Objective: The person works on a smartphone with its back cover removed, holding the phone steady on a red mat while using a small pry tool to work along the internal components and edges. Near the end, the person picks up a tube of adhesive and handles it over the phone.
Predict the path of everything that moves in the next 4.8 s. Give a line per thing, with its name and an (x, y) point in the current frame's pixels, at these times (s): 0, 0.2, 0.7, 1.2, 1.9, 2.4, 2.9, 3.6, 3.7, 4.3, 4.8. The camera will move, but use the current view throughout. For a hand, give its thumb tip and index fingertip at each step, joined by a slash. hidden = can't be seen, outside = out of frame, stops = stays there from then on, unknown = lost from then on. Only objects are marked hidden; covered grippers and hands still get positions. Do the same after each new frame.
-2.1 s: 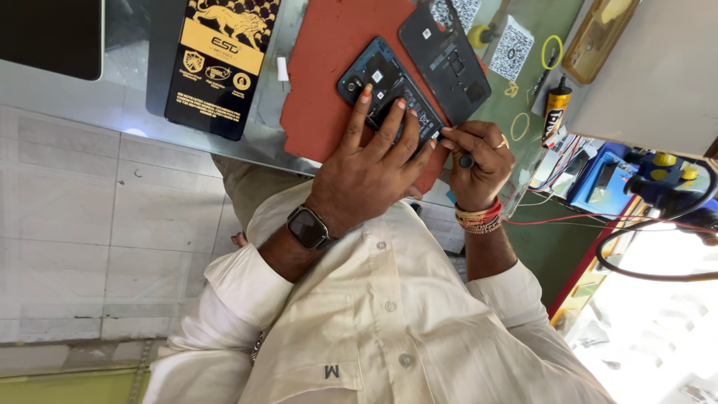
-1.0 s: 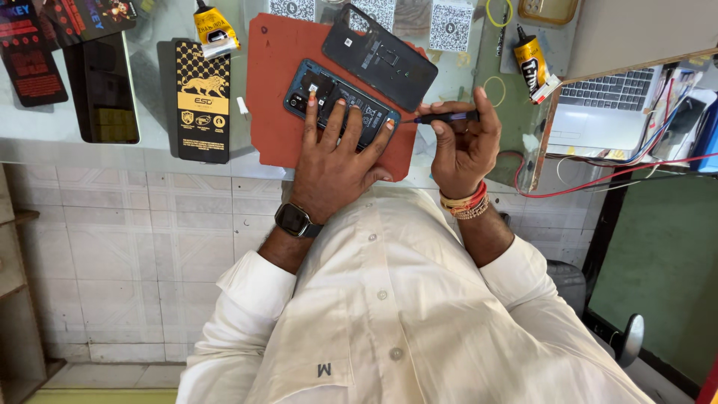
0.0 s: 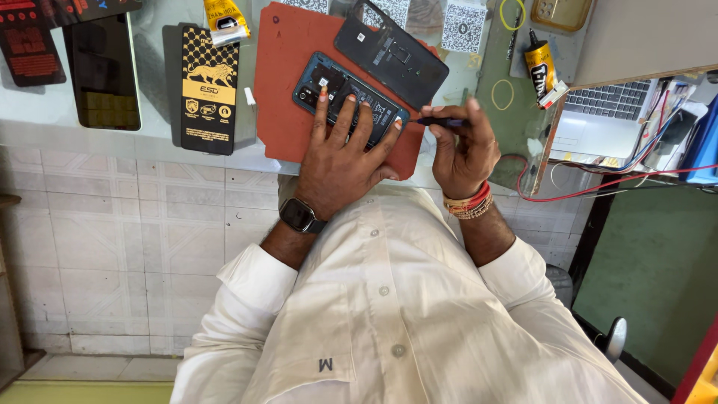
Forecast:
small dark purple screwdriver: (442, 121) (424, 119) (426, 118) (423, 116) (423, 111) (434, 107) (448, 67) (422, 101) (416, 136) (416, 160) (427, 157)
left hand: (399, 177)/(398, 123) (398, 175)/(397, 121) (375, 174)/(369, 128) (359, 147)/(338, 113) (393, 173)/(383, 139) (394, 168)/(386, 137) (391, 167)/(384, 137) (389, 169)/(382, 142) (388, 170)/(382, 142) (390, 169)/(381, 142) (393, 172)/(386, 138)
right hand: (433, 123)/(468, 97) (415, 121)/(431, 96) (415, 125)/(431, 90) (409, 121)/(429, 83) (420, 111)/(429, 77) (419, 110)/(448, 74) (440, 72)/(463, 25) (420, 98)/(413, 94) (417, 122)/(409, 116) (399, 133)/(404, 130) (419, 133)/(403, 128)

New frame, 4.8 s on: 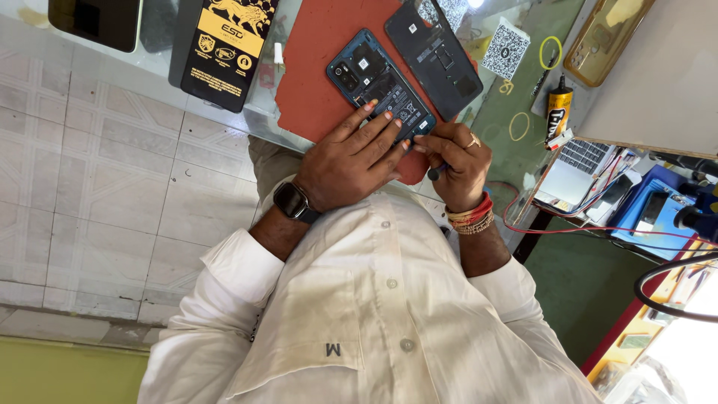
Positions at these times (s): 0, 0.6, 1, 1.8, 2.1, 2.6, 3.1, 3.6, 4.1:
small dark purple screwdriver: (435, 171) (469, 151) (484, 157) (458, 154) (457, 154) (459, 152) (446, 154) (440, 148) (440, 146)
left hand: (399, 178)/(402, 142) (399, 178)/(406, 140) (398, 177)/(405, 140) (401, 178)/(407, 140) (402, 179)/(407, 141) (399, 177)/(406, 140) (399, 174)/(404, 141) (401, 177)/(396, 140) (396, 156)/(390, 120)
right hand: (431, 145)/(421, 136) (447, 134)/(459, 128) (467, 150)/(497, 141) (444, 154)/(492, 140) (444, 154)/(492, 139) (446, 151)/(494, 136) (432, 152)/(468, 138) (428, 156)/(457, 129) (440, 144)/(463, 116)

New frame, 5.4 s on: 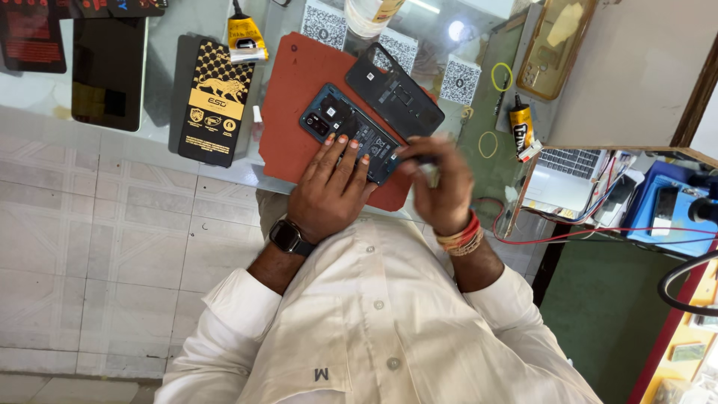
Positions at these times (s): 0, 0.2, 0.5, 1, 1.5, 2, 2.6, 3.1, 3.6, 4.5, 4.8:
small dark purple screwdriver: (423, 159) (433, 113) (423, 116) (420, 116) (396, 106) (353, 73) (411, 139) (398, 185) (398, 185) (427, 173) (438, 193)
left hand: (372, 183)/(364, 158) (373, 183)/(363, 157) (374, 185)/(362, 162) (374, 187)/(362, 163) (377, 189)/(363, 165) (373, 186)/(359, 164) (363, 200)/(360, 195) (364, 201)/(357, 203) stops
right hand: (408, 160)/(431, 126) (431, 117)/(437, 94) (422, 116)/(416, 106) (417, 112)/(421, 106) (393, 110)/(388, 101) (340, 82)/(344, 73) (392, 134)/(395, 135) (390, 177)/(384, 173) (395, 179)/(382, 173) (402, 166)/(406, 155) (411, 180)/(424, 173)

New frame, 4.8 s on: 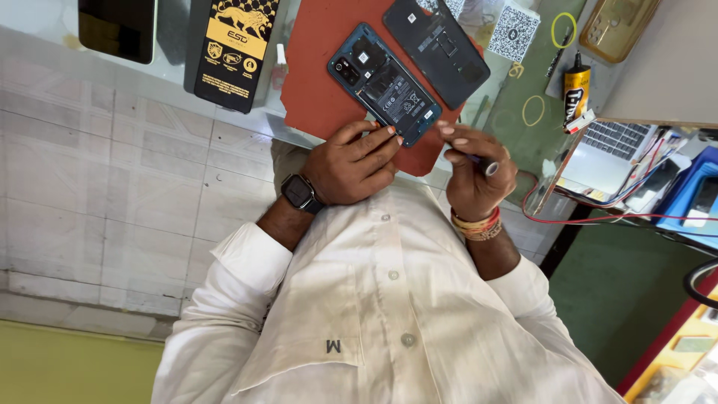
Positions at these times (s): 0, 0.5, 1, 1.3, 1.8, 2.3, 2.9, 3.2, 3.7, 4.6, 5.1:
small dark purple screwdriver: (478, 160) (446, 152) (447, 150) (439, 150) (425, 143) (427, 141) (417, 142) (416, 141) (410, 134) (499, 76) (454, 68)
left hand: (393, 163)/(384, 164) (396, 166)/(386, 163) (392, 165)/(384, 164) (393, 165)/(382, 164) (390, 166)/(384, 164) (412, 160)/(399, 97) (409, 155)/(400, 115) (407, 151)/(397, 114) (392, 141)/(397, 100) (398, 131)/(395, 91) (396, 116)/(377, 73)
right hand: (447, 143)/(466, 136) (433, 152)/(474, 139) (432, 152)/(471, 138) (419, 152)/(457, 139) (421, 154)/(433, 128) (433, 143)/(440, 118) (417, 145)/(420, 125) (410, 146)/(423, 124) (407, 155)/(423, 133) (484, 81)/(524, 47) (456, 69)/(458, 62)

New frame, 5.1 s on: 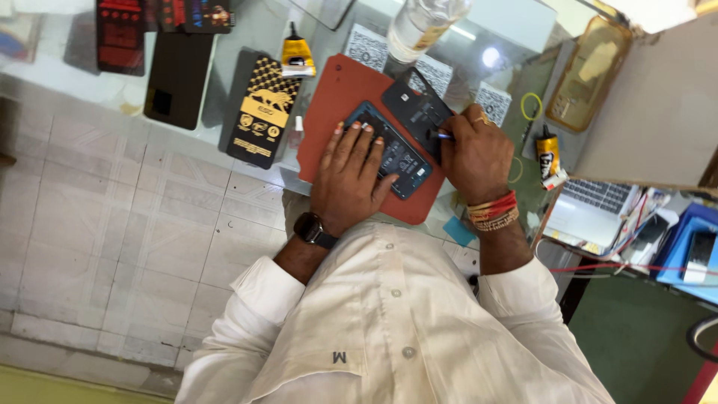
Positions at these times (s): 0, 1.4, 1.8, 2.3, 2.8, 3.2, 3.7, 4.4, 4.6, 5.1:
small dark purple screwdriver: (443, 136) (382, 104) (394, 96) (410, 82) (403, 89) (399, 90) (401, 90) (385, 92) (382, 93) hidden
left hand: (394, 175)/(378, 140) (398, 174)/(377, 141) (396, 165)/(371, 123) (399, 168)/(376, 119) (401, 166)/(376, 117) (400, 168)/(377, 117) (402, 170)/(376, 122) (403, 185)/(388, 146) (405, 211)/(406, 177) (403, 214)/(407, 176)
right hand: (445, 137)/(446, 132) (378, 102)/(376, 96) (378, 101)/(375, 92) (400, 91)/(403, 80) (397, 95)/(422, 58) (392, 95)/(416, 59) (394, 96)/(419, 59) (374, 93)/(380, 55) (370, 92)/(376, 53) (378, 87)/(373, 43)

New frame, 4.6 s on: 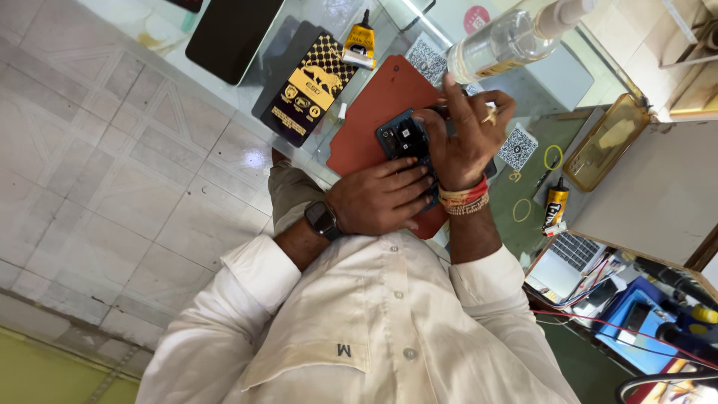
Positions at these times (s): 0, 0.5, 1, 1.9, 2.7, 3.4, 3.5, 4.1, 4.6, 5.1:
small dark purple screwdriver: (439, 111) hidden hidden (487, 172) (475, 172) (485, 177) (486, 174) (456, 220) (470, 216) (465, 210)
left hand: (417, 227)/(428, 195) (413, 229)/(428, 194) (412, 227)/(427, 190) (414, 219)/(417, 179) (416, 217)/(416, 177) (411, 204)/(414, 179) stops
right hand: (423, 107)/(450, 73) (433, 105)/(448, 63) (436, 108)/(464, 65) (474, 170)/(478, 167) (472, 175)/(474, 172) (481, 181)/(488, 175) (486, 178)/(492, 173) (453, 211)/(454, 203) stops

